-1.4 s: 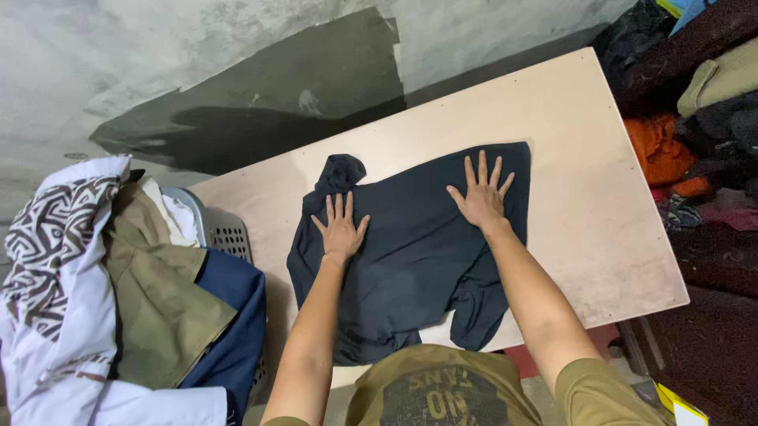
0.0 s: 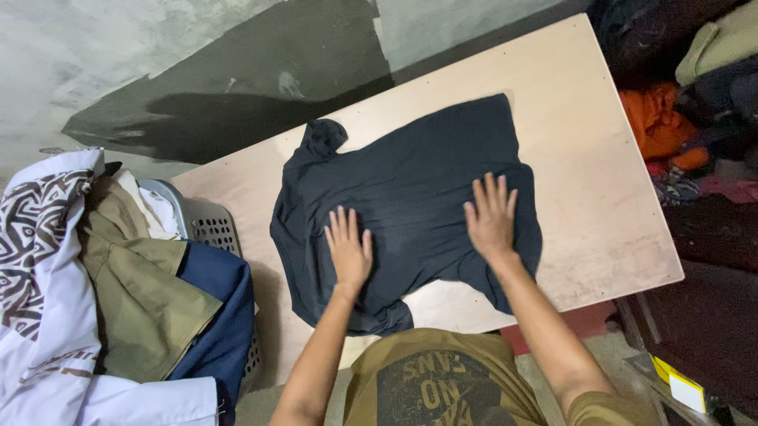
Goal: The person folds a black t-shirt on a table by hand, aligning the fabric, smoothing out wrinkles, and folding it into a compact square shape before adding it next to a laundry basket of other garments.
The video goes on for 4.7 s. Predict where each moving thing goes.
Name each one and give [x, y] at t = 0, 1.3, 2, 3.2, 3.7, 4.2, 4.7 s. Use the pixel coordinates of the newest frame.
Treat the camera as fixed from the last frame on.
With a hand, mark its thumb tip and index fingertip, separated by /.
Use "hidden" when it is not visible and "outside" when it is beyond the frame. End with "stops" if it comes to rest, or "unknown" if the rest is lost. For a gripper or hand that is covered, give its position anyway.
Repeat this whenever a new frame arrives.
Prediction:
black t-shirt: [410, 207] [408, 199] [408, 197] [393, 184] [396, 176] [395, 179] [392, 182]
left hand: [368, 233]/[352, 212] [381, 250]/[372, 223] [386, 274]/[382, 261] [344, 222]/[341, 213] [357, 227]/[352, 219] [338, 229]/[336, 223] [359, 259]/[358, 255]
right hand: [465, 207]/[476, 182] [442, 229]/[442, 199] [466, 254]/[463, 238] [512, 162]/[516, 143] [486, 164]/[486, 150] [485, 159]/[486, 151] [495, 170]/[498, 168]

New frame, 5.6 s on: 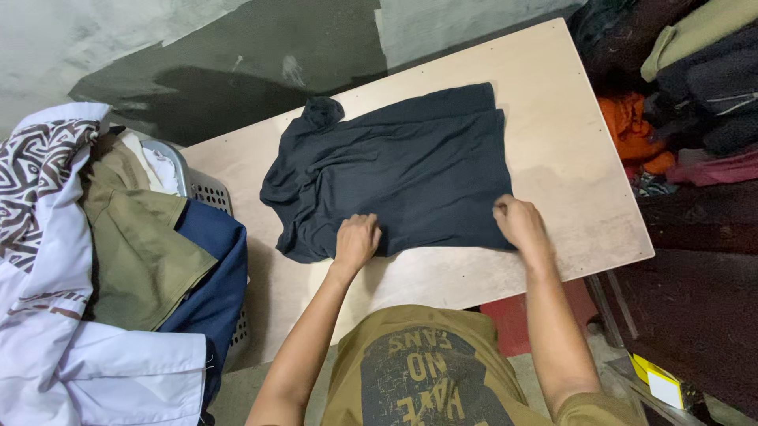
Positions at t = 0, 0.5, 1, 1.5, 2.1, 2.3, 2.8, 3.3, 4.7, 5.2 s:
black t-shirt: [396, 178] [399, 179] [403, 176] [403, 182] [412, 180] [414, 179] [411, 171] [411, 170] [407, 179] [408, 182]
left hand: [376, 228]/[373, 226] [394, 237]/[369, 203] [387, 222]/[384, 205] [351, 259]/[339, 238] [334, 262]/[330, 242] [331, 260]/[329, 244] [311, 251]/[310, 243] [347, 256]/[351, 234] [331, 262]/[332, 264] [340, 256]/[327, 234]
right hand: [497, 211]/[497, 206] [455, 202]/[476, 171] [424, 204]/[430, 181] [491, 194]/[507, 173] [380, 261]/[373, 250] [389, 239]/[387, 232] [406, 198]/[403, 189] [401, 226]/[388, 210] [395, 249]/[391, 239] [426, 214]/[436, 189]

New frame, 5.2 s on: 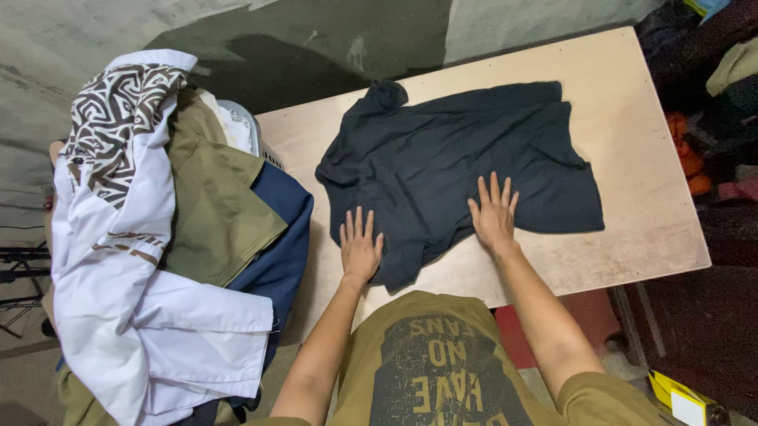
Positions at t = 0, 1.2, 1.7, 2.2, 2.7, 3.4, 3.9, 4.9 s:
black t-shirt: [456, 168] [451, 199] [446, 205] [445, 204] [450, 211] [455, 220] [456, 223] [441, 189]
left hand: [381, 235]/[370, 212] [381, 241]/[373, 216] [347, 196]/[343, 181] [362, 171]/[332, 150] [373, 194]/[355, 173] [370, 196]/[355, 177] [364, 202]/[345, 186] [377, 135]/[355, 117]
right hand: [470, 201]/[482, 177] [450, 229]/[465, 202] [464, 197]/[476, 176] [476, 161]/[498, 135] [477, 178]/[500, 153] [410, 190]/[410, 168] [421, 202]/[424, 178] [484, 122]/[504, 100]

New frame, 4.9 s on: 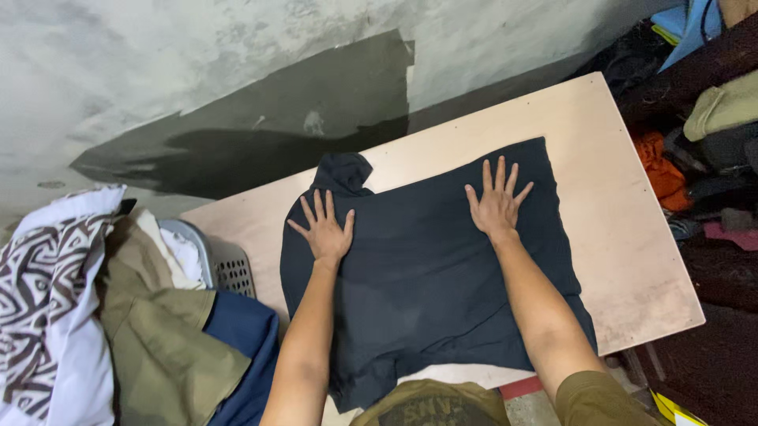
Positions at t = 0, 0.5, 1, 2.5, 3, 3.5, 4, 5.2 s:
black t-shirt: [429, 266] [430, 259] [431, 259] [436, 247] [432, 254] [428, 238] [429, 234] [434, 257]
left hand: [352, 211]/[326, 191] [348, 206]/[327, 186] [364, 257]/[351, 233] [397, 268]/[387, 244] [336, 269]/[317, 248] [367, 266]/[347, 242] [385, 277]/[372, 250] [380, 314]/[364, 290]
right hand: [468, 186]/[488, 160] [467, 183]/[485, 161] [472, 252]/[483, 219] [420, 263]/[422, 234] [523, 245]/[538, 222] [447, 255]/[457, 228] [429, 278]/[431, 250] [470, 294]/[476, 272]

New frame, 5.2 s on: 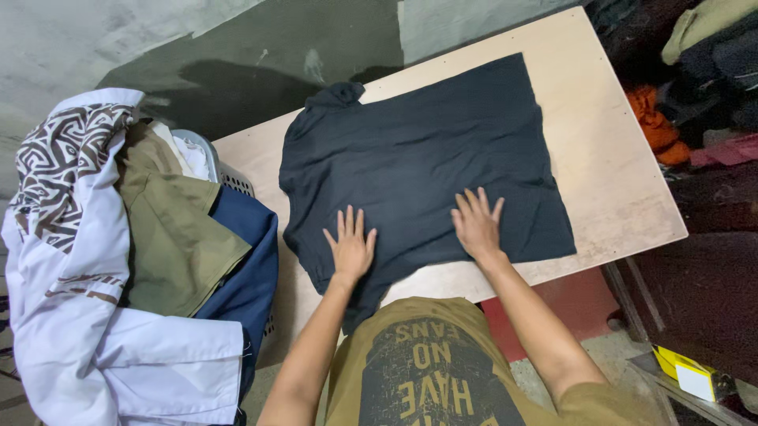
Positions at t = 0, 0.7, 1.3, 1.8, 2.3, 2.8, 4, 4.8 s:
left hand: [374, 230]/[359, 211] [391, 255]/[380, 223] [393, 246]/[382, 217] [382, 223]/[369, 201] [369, 205]/[354, 185] [385, 189]/[373, 168] [350, 230]/[335, 208] [393, 246]/[380, 214]
right hand: [455, 211]/[461, 192] [444, 229]/[456, 199] [483, 221]/[503, 197] [465, 216]/[474, 193] [486, 192]/[495, 174] [461, 180]/[467, 160] [486, 209]/[506, 185] [489, 225]/[506, 202]

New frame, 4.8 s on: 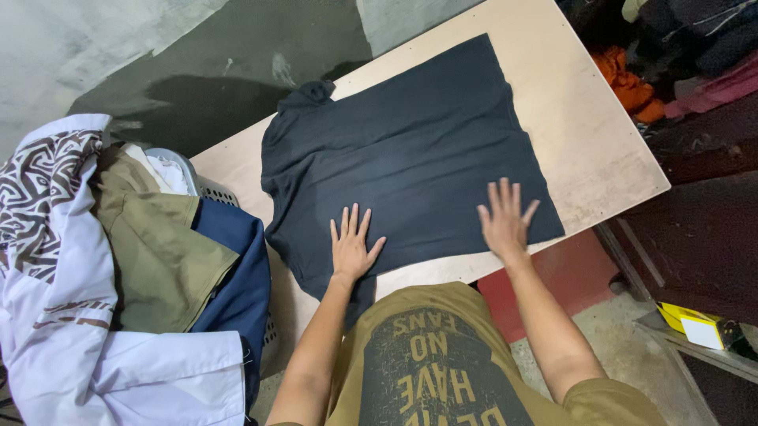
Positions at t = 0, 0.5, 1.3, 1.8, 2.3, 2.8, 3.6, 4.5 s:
black t-shirt: [403, 173] [406, 169] [408, 154] [404, 151] [391, 137] [392, 136] [408, 145] [417, 150]
left hand: [384, 239]/[368, 208] [414, 252]/[412, 247] [410, 231]/[407, 226] [382, 227]/[382, 220] [368, 175]/[363, 177] [369, 181]/[364, 179] [408, 200]/[396, 175] [335, 229]/[327, 215]
right hand: [477, 206]/[491, 182] [475, 237]/[470, 232] [526, 226]/[519, 214] [543, 175]/[533, 164] [515, 135]/[521, 130] [514, 126]/[521, 117] [472, 172]/[484, 143] [430, 231]/[403, 229]

